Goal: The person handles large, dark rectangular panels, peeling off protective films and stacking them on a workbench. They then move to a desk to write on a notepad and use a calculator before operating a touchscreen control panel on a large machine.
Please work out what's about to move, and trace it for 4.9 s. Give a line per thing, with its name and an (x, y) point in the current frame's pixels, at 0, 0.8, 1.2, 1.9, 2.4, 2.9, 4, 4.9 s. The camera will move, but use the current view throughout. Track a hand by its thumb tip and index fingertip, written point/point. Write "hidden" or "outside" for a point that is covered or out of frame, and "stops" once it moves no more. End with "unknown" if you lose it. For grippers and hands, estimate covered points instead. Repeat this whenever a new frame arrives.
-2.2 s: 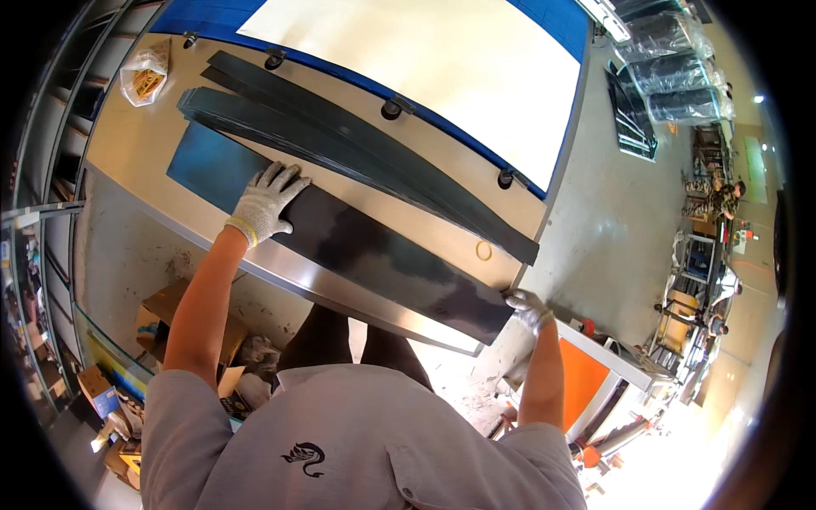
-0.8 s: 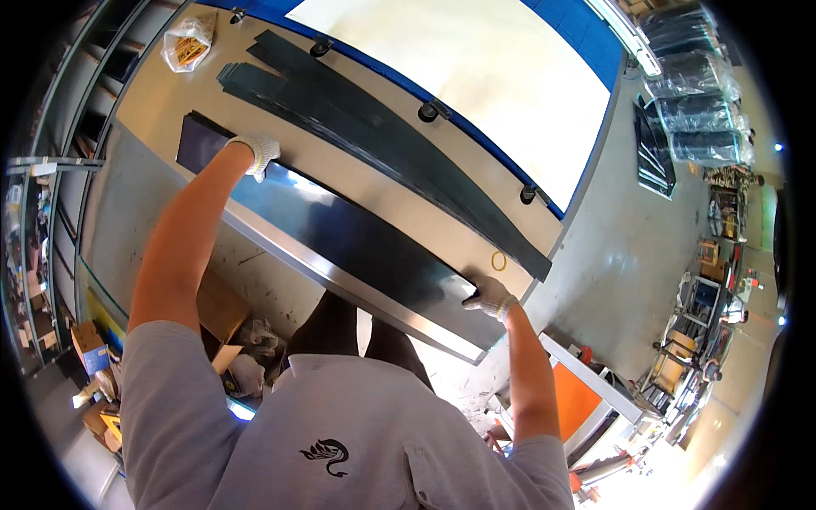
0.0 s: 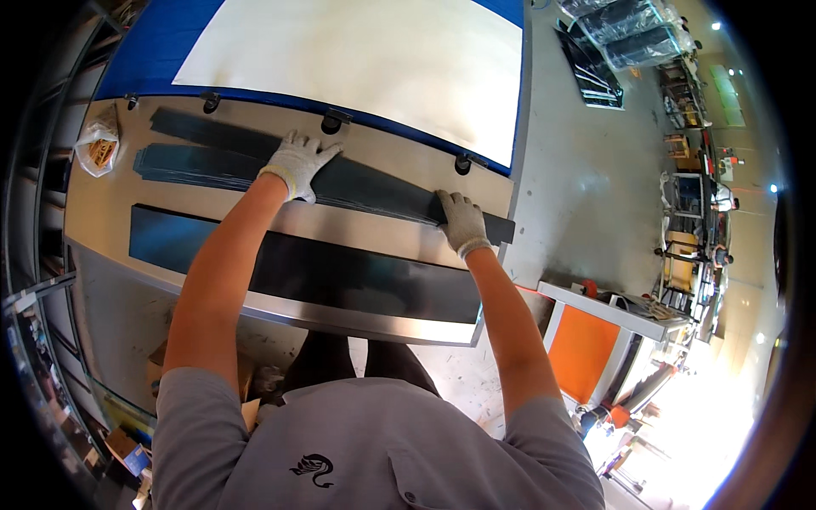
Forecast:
bundle of narrow dark strips: (338, 182) (354, 193) (368, 199) stops
large black sheet with white backing: (363, 57) (363, 57) (363, 57) (363, 57) (363, 57) (368, 47) (365, 33) outside
left hand: (308, 201)/(337, 146) (293, 203)/(304, 162) (343, 274)/(333, 236) (451, 340)/(436, 345) (529, 302)/(515, 301) (492, 171)/(474, 174) (521, 57)/(499, 54) (512, 87)/(494, 91)
right hand: (443, 226)/(442, 191) (440, 218)/(438, 196) (493, 278)/(507, 262) (539, 360)/(537, 360) (570, 337)/(571, 338) (593, 260)/(595, 263) (511, 87)/(499, 66) (527, 46)/(517, 50)

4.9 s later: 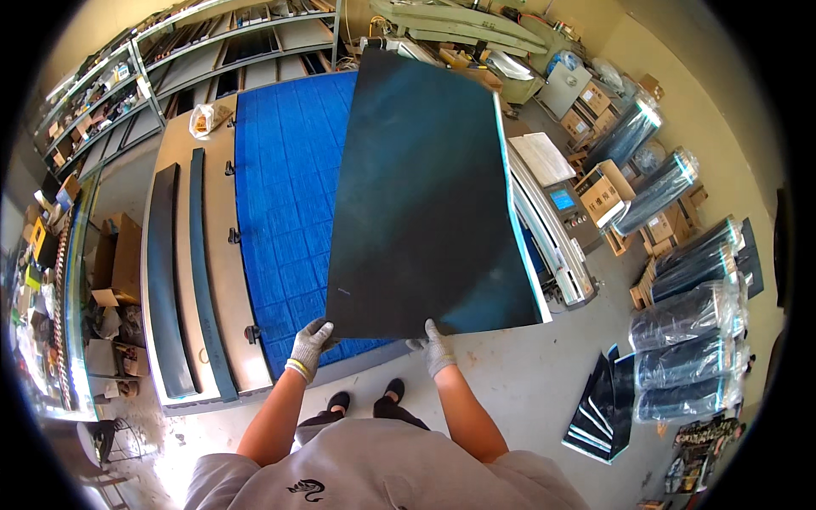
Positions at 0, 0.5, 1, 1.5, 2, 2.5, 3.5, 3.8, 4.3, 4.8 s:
large black sheet with white backing: (427, 210) (392, 249) (392, 257) (404, 294) (429, 337) (422, 351) (421, 355) (423, 358) (432, 385) (460, 444)
left hand: (328, 324)/(329, 321) (324, 368)/(324, 373) (333, 360)/(340, 371) (316, 330)/(337, 332) (343, 337)/(342, 340) (345, 374)/(344, 378) (331, 370)/(334, 369) (307, 335)/(316, 332) (320, 373)/(318, 361) (379, 412)/(381, 394)
right hand: (425, 321)/(421, 321) (410, 351)/(407, 352) (407, 354)/(404, 350) (457, 403)/(453, 402) (497, 449)/(501, 443) (516, 452)/(518, 446) (515, 455)/(517, 452) (513, 462)/(515, 460) (506, 483)/(508, 481) outside

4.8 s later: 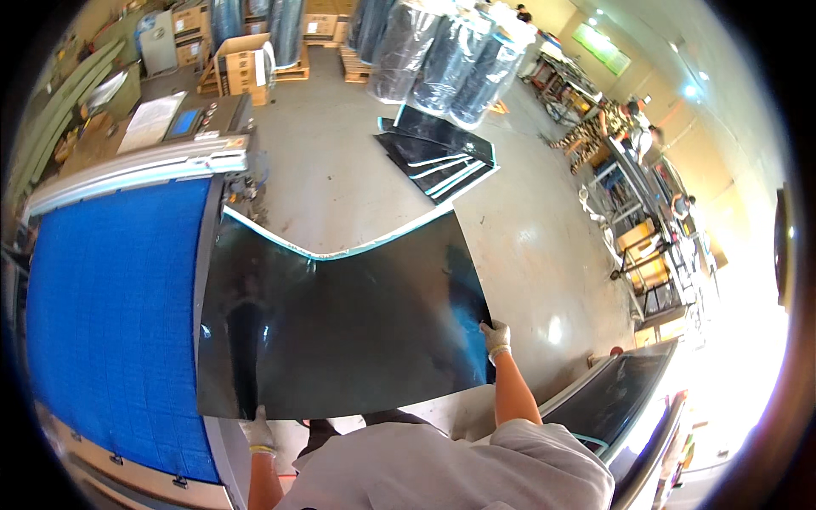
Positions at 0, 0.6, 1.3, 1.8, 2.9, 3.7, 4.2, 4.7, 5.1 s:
large black sheet with white backing: (344, 331) (417, 297) (457, 216) (453, 165) (439, 152) (441, 119) (417, 136) (408, 139) (408, 139)
left hand: (262, 407)/(247, 397) (357, 280)/(343, 279) (399, 161)/(398, 164) (411, 110)/(408, 112) (406, 136)/(400, 139) (391, 131)/(385, 134) (337, 130)/(329, 133) (346, 103)/(341, 107) (357, 108)/(352, 112)
right hand: (479, 324)/(481, 327) (522, 316)/(524, 318) (546, 237)/(547, 241) (525, 173)/(527, 178) (446, 147)/(444, 146) (442, 95)/(439, 95) (407, 120)/(404, 118) (367, 109)/(365, 111) (425, 160)/(426, 163)

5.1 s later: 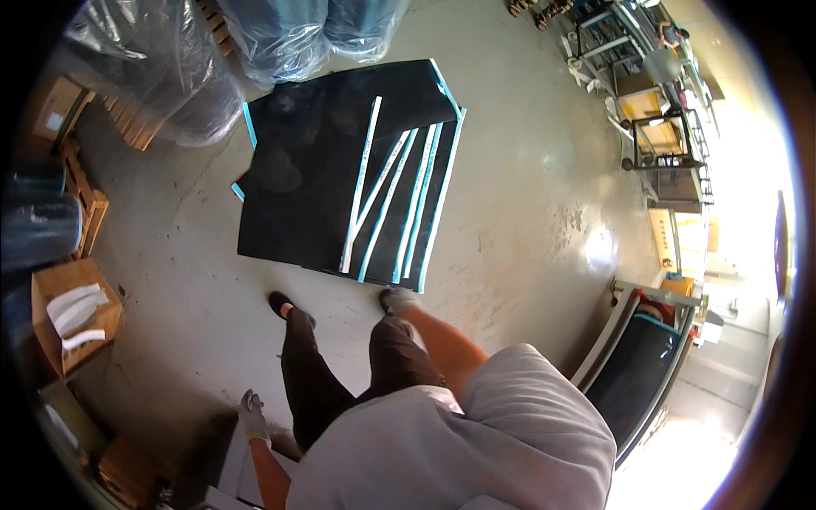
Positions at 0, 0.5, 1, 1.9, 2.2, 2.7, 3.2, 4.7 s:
left hand: (256, 398)/(252, 392) (318, 439)/(322, 445) (337, 439)/(346, 444) (326, 433)/(337, 433) (337, 430)/(345, 429) stops
right hand: (386, 308)/(391, 304) (501, 292)/(503, 289) (459, 274)/(460, 267) (463, 288)/(470, 286) (459, 286)/(467, 284) (443, 283)/(449, 281) stops

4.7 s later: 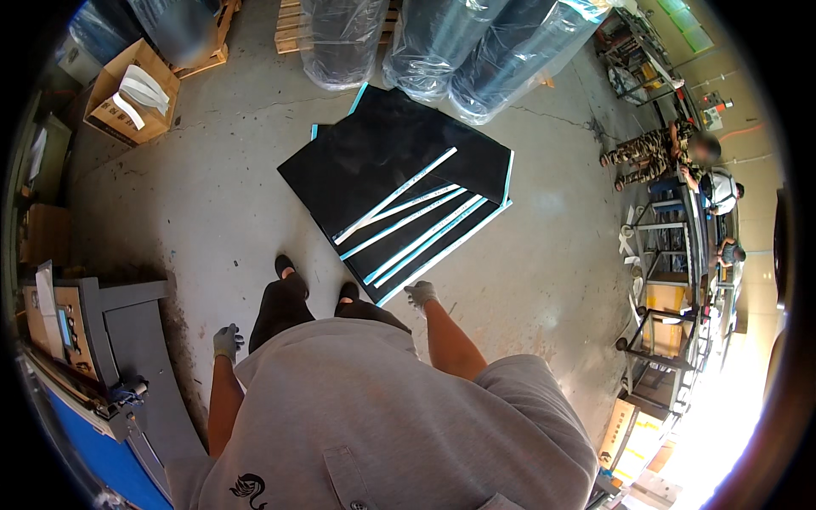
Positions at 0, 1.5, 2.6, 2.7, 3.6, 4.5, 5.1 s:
left hand: (232, 322)/(237, 329) (181, 361)/(194, 367) (95, 362)/(90, 372) (93, 362)/(87, 371) (92, 362)/(87, 368) (91, 359)/(86, 371) (257, 368)/(268, 361)
right hand: (402, 286)/(408, 290) (294, 202)/(298, 205) (80, 283)/(79, 271) (78, 284)/(77, 271) (78, 280)/(78, 269) (76, 276)/(81, 267) (78, 276)/(84, 264)

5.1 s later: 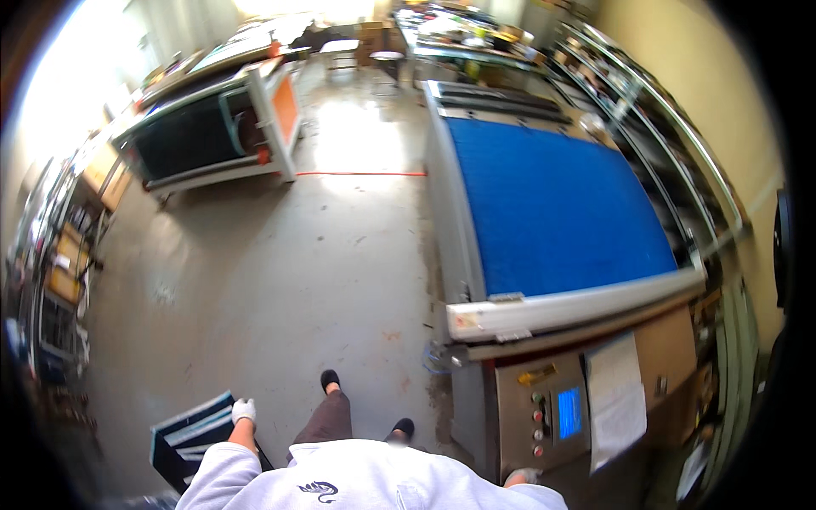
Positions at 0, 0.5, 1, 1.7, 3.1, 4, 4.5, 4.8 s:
left hand: (251, 400)/(247, 401) (225, 417)/(226, 424) (163, 288)/(163, 298) (133, 304)/(138, 314) (83, 208)/(83, 212) (122, 155)/(120, 160) (154, 103)/(153, 106) (156, 107)/(155, 109)
right hand: (544, 462)/(535, 472) (414, 356)/(426, 355) (314, 253)/(318, 252) (184, 201)/(187, 201) (120, 174)/(121, 175) (148, 123)/(149, 123) (171, 105)/(172, 107) (181, 84)/(182, 84)

